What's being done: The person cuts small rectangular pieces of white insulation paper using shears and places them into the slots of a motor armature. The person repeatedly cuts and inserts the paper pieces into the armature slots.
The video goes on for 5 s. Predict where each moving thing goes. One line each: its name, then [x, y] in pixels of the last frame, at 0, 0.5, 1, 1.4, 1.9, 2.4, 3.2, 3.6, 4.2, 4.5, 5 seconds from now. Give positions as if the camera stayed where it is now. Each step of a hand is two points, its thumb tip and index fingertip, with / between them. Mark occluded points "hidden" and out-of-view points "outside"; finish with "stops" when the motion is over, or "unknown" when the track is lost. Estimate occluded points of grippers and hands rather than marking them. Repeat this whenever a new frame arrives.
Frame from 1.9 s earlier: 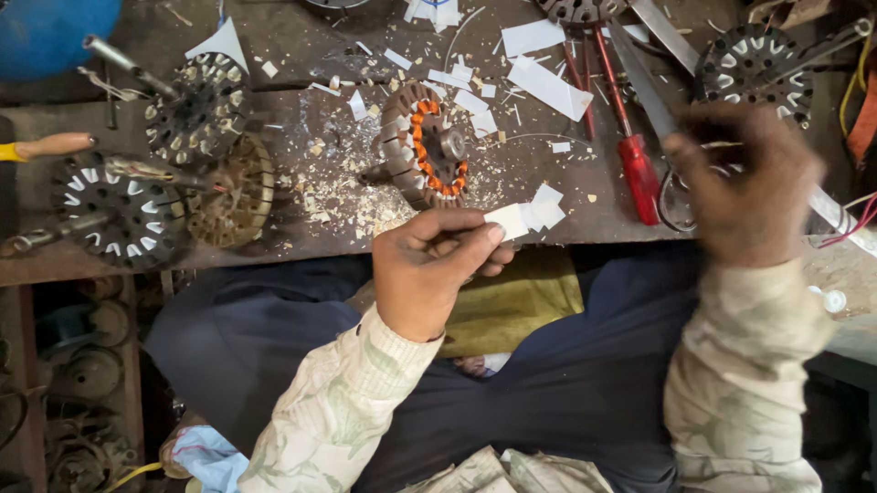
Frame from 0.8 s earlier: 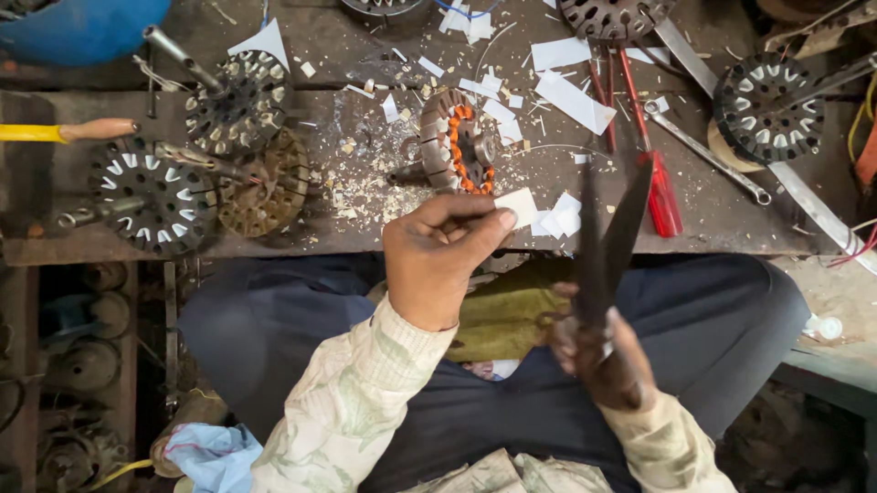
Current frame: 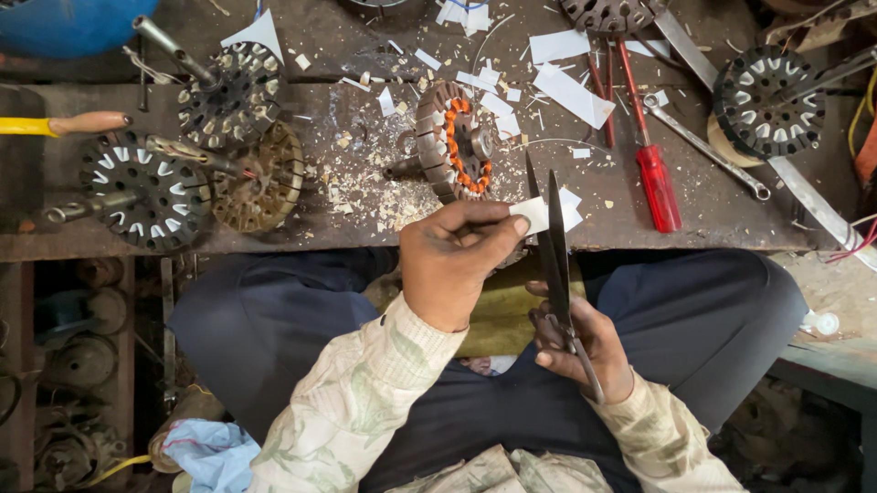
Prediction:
large metal shears: [559, 290] [558, 287] [561, 285] [600, 178] [607, 183] [537, 248] [526, 262] [527, 263] [714, 174] [706, 171] [682, 168]
small cream paper piece: [529, 216] [528, 216] [532, 218] [546, 253] [541, 243] [494, 207] [485, 205] [489, 209] [558, 235] [541, 233] [504, 228]
left hand: [517, 229]/[507, 215] [516, 229]/[508, 216] [519, 231]/[512, 218] [533, 261]/[527, 247] [542, 255]/[536, 243] [490, 215]/[488, 198] [480, 209]/[477, 198] [486, 214]/[482, 204] [544, 240]/[553, 220] [528, 229]/[532, 175] [503, 232]/[522, 210]
right hand: [534, 361]/[533, 286] [534, 356]/[536, 287] [533, 347]/[541, 285] [569, 253]/[607, 175] [560, 247]/[591, 184] [556, 337]/[511, 257] [515, 344]/[503, 277] [511, 338]/[508, 283] [637, 244]/[654, 198] [636, 231]/[680, 189] [668, 223]/[711, 185]

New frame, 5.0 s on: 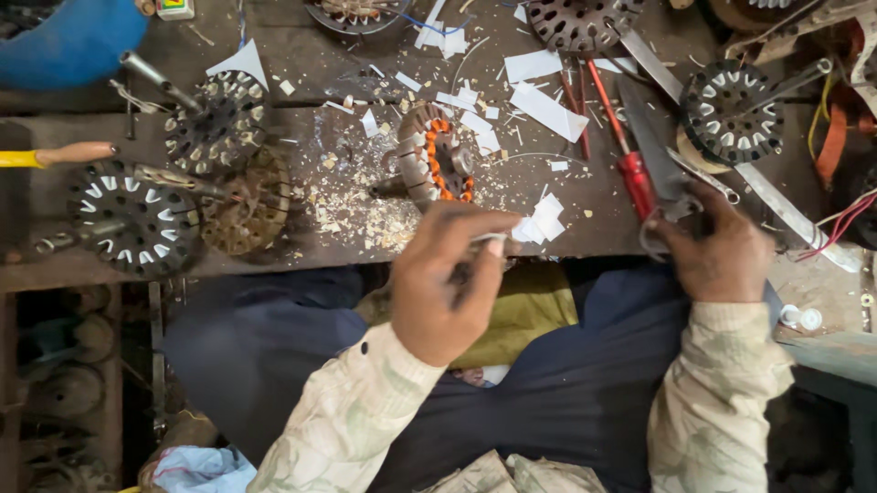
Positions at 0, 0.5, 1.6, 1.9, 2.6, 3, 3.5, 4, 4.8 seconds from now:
small cream paper piece: [491, 238] [415, 198] [491, 223] [476, 236] [487, 208] [486, 210] [467, 211] [517, 244] [501, 228]
long white paper strip: [548, 111] [539, 108] [544, 197] [524, 210] [536, 190] [533, 191] [581, 157] [506, 192] [471, 174]
left hand: [490, 242]/[507, 220] [417, 210]/[406, 177] [487, 233]/[474, 222] [469, 217]/[461, 225] [471, 222]/[469, 206] [470, 222]/[468, 204] [452, 218]/[450, 200] [500, 238]/[508, 229] [485, 229]/[489, 218]
right hand: [651, 225]/[690, 186] [556, 127]/[572, 95] [509, 213]/[506, 196] [488, 243]/[483, 220] [510, 218]/[500, 201] [506, 224]/[500, 198] [562, 177]/[552, 163] [534, 225]/[522, 189] [580, 208]/[584, 180]

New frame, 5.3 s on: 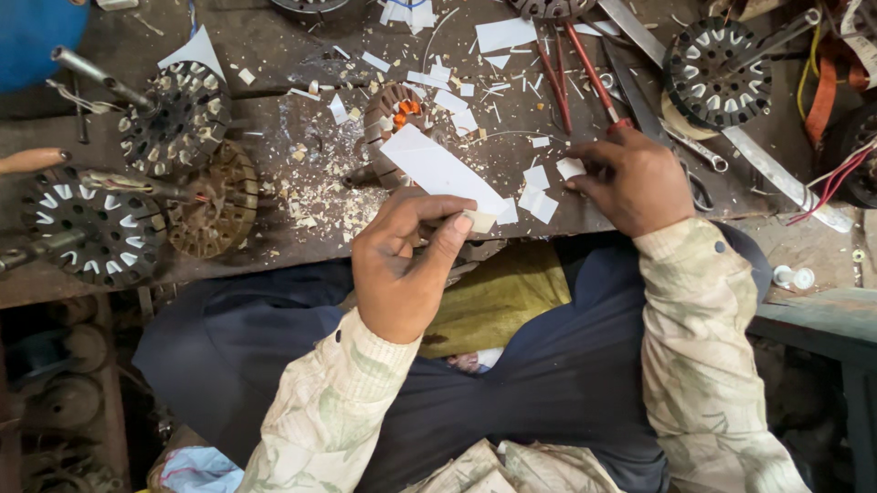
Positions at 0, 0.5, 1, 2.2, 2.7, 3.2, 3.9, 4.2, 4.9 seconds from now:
small cream paper piece: [480, 220] [472, 217] [289, 180] [257, 40] [320, 116] [263, 128] [295, 134] [324, 148] [500, 177]
long white paper strip: [441, 171] [433, 169] [225, 137] outside [251, 56] [211, 80] [250, 92] [287, 110] [479, 117]
small white paper rectangle: [570, 168] [578, 151] hidden hidden hidden hidden hidden hidden hidden
left hand: [463, 222]/[466, 207] [455, 221]/[459, 206] [266, 188]/[266, 179] [236, 33]/[232, 26] [294, 114]/[290, 110] [243, 126]/[238, 125] [275, 135]/[268, 129] [312, 149]/[296, 134] [481, 197]/[473, 183]
right hand: [571, 186]/[574, 155] [551, 210]/[545, 172] [548, 195]/[546, 160] [625, 63]/[631, 58] [701, 36]/[702, 37] [469, 178]/[464, 148] [403, 164]/[400, 131] [446, 138]/[444, 91] [520, 181]/[517, 162]

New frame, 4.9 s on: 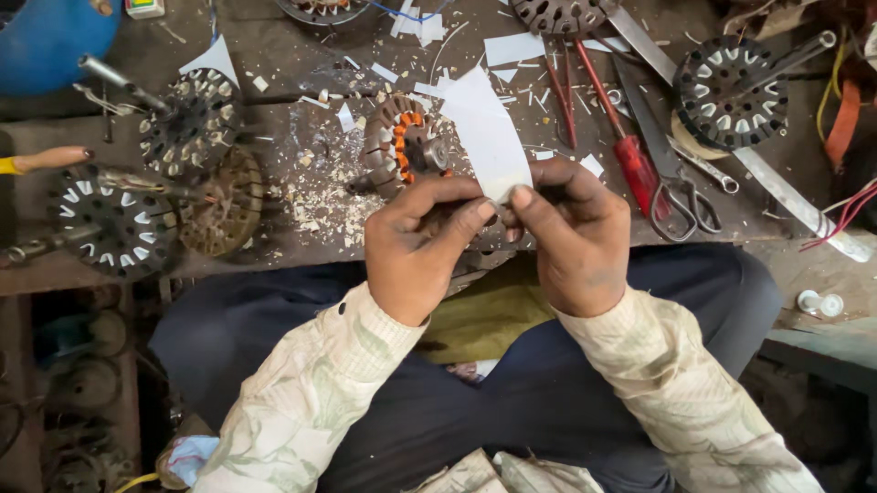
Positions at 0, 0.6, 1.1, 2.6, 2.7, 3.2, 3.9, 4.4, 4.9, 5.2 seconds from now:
large metal shears: [663, 153] [663, 153] [663, 153] [667, 138] [662, 142] [644, 167] [529, 280] [520, 267] stops
small cream paper piece: [504, 192] [514, 201] [511, 201] [473, 202] [463, 199] [404, 176] [483, 186] [474, 186] [480, 190] [481, 194]
long white paper strip: [486, 133] [509, 144] [508, 144] [450, 150] [435, 147] [395, 153] [459, 132] [454, 131] [460, 132] [462, 134]
left hand: [485, 210]/[478, 196] [487, 220]/[487, 197] [485, 217]/[488, 199] [454, 217]/[441, 206] [445, 212]/[433, 200] [383, 196]/[381, 187] [463, 197]/[451, 183] [459, 198]/[450, 185] [464, 200]/[458, 186] [464, 204]/[458, 188]
right hand: [524, 197]/[522, 178] [529, 206]/[530, 191] [525, 205]/[525, 188] [650, 198]/[688, 156] [646, 184]/[688, 147] [625, 243]/[643, 189] [548, 352]/[501, 278] [505, 341]/[496, 267] [502, 334]/[499, 265] [500, 333]/[502, 263]

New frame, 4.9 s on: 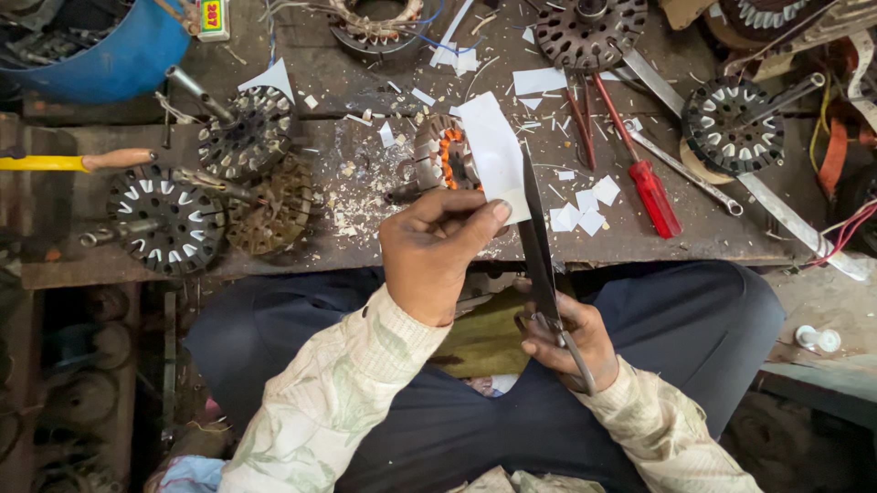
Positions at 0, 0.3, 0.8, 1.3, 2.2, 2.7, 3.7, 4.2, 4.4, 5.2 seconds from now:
large metal shears: [544, 281] [543, 279] [555, 273] [570, 266] [576, 178] [532, 144] [536, 156] stops
small cream paper piece: [511, 207] [513, 210] [533, 235] [552, 259] [532, 228] [522, 239] [549, 241] stops
long white paper strip: [495, 156] [497, 158] [524, 185] [548, 212] [523, 177] [521, 192] [595, 237] [594, 233] stops
left hand: [497, 215]/[491, 203] [497, 218]/[491, 205] [517, 239]/[512, 230] [540, 262]/[537, 252] [516, 240]/[512, 227] [509, 243]/[503, 230] [529, 248]/[533, 236] stops
right hand: [524, 348]/[519, 282] [521, 348]/[521, 282] [527, 342]/[530, 278] [538, 335]/[538, 285] [556, 227]/[586, 175] [544, 207]/[557, 178] [566, 250]/[573, 231] stops

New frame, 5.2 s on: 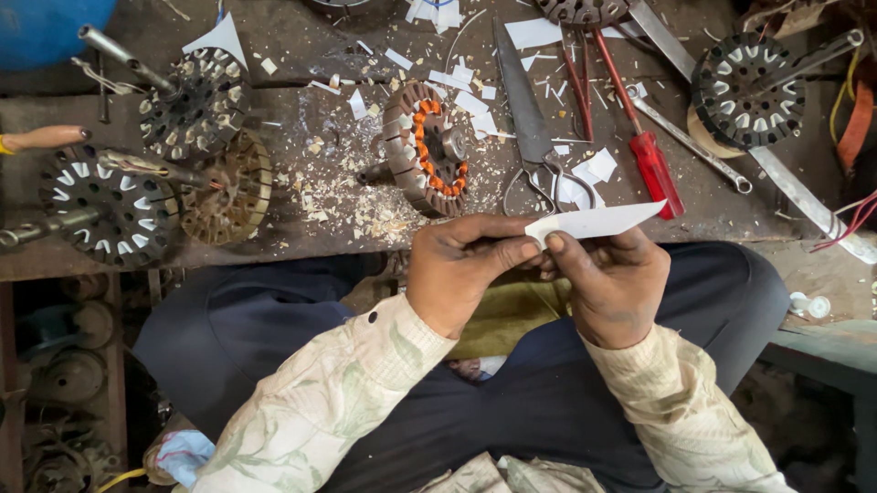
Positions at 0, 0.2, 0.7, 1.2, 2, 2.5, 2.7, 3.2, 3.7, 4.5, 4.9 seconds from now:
large metal shears: [532, 133] [532, 133] [532, 133] [535, 129] [534, 270] [542, 264] [543, 262] [593, 218] [628, 146] [727, 151] [716, 152]
small cream paper piece: [543, 230] [541, 230] [497, 193] [487, 188] [497, 177] [511, 191] [509, 192] [517, 192] [559, 218] [628, 190] [624, 191]
long white paper strip: [595, 220] [592, 221] [550, 166] [538, 159] [548, 150] [562, 171] [564, 168] [493, 97] stops
left hand: [527, 247]/[527, 228] [523, 245]/[522, 230] [479, 208]/[476, 192] [465, 200]/[467, 182] [477, 186]/[476, 172] [492, 199]/[491, 187] [493, 198]/[491, 188] [508, 205]/[499, 194] [526, 224]/[514, 215] [515, 133]/[511, 106] [517, 146]/[513, 134]
right hand: [558, 242]/[568, 220] [556, 240]/[562, 221] [558, 214]/[578, 178] [543, 197]/[567, 160] [533, 354]/[512, 263] [526, 345]/[521, 265] [526, 337]/[523, 262] [552, 282]/[574, 211] [569, 225]/[605, 158] [637, 201]/[690, 148] [631, 198]/[679, 145]

